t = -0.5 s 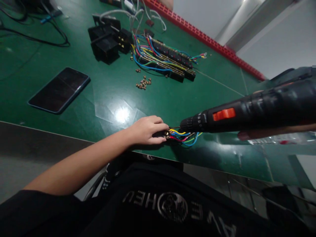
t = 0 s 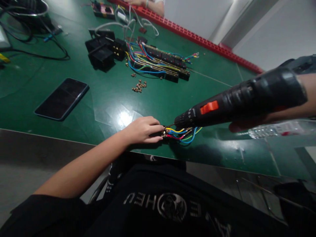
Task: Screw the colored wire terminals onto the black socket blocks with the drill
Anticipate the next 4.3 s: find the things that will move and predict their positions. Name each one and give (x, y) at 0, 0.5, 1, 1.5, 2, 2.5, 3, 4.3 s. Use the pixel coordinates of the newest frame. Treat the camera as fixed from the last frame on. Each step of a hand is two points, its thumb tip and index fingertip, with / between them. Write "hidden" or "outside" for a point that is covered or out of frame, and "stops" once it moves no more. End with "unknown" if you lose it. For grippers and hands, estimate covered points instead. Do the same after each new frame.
black and orange cordless drill: (244, 102) (230, 123) (222, 135) (220, 132) (225, 137) stops
small black socket block: (158, 132) (157, 132) (160, 131) (160, 129) (159, 129) (158, 129) (159, 128) (170, 127)
long black socket strip with colored wires: (187, 133) (187, 133) (187, 133) (187, 133) (203, 121) (200, 120) (200, 120) (203, 120)
left hand: (162, 138)/(163, 131) (162, 138)/(162, 130) (160, 137)/(158, 126) (159, 135)/(157, 124) (160, 135)/(158, 124) (160, 135)/(159, 125) (159, 135)/(159, 124) (167, 114)/(163, 117)

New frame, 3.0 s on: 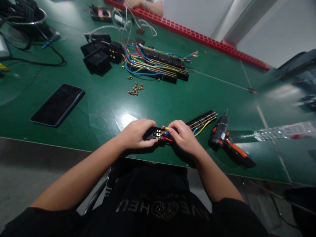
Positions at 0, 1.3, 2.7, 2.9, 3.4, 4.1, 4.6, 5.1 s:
small black socket block: (152, 134) (162, 134) stops
left hand: (156, 139)/(155, 128) (163, 118)/(159, 121) (163, 122)/(159, 124) (163, 122)/(158, 123) (160, 122)/(157, 124) (165, 121)/(157, 122) (147, 117)/(147, 118) (157, 128)/(156, 130)
right hand: (168, 128)/(169, 132) (167, 126)/(167, 130) (166, 125)/(168, 118) (166, 125)/(168, 119) (166, 126)/(167, 119) (165, 126)/(167, 120) (165, 126)/(165, 123) (163, 136)/(162, 134)

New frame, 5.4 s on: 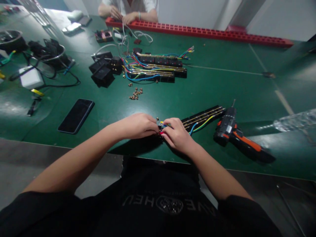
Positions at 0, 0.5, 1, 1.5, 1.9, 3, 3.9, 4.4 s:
left hand: (156, 132)/(158, 135) (156, 131)/(155, 134) (147, 113)/(147, 114) (148, 116)/(148, 117) (157, 127)/(156, 124) (160, 132)/(158, 130) (154, 115)/(152, 115) (157, 116)/(155, 117)

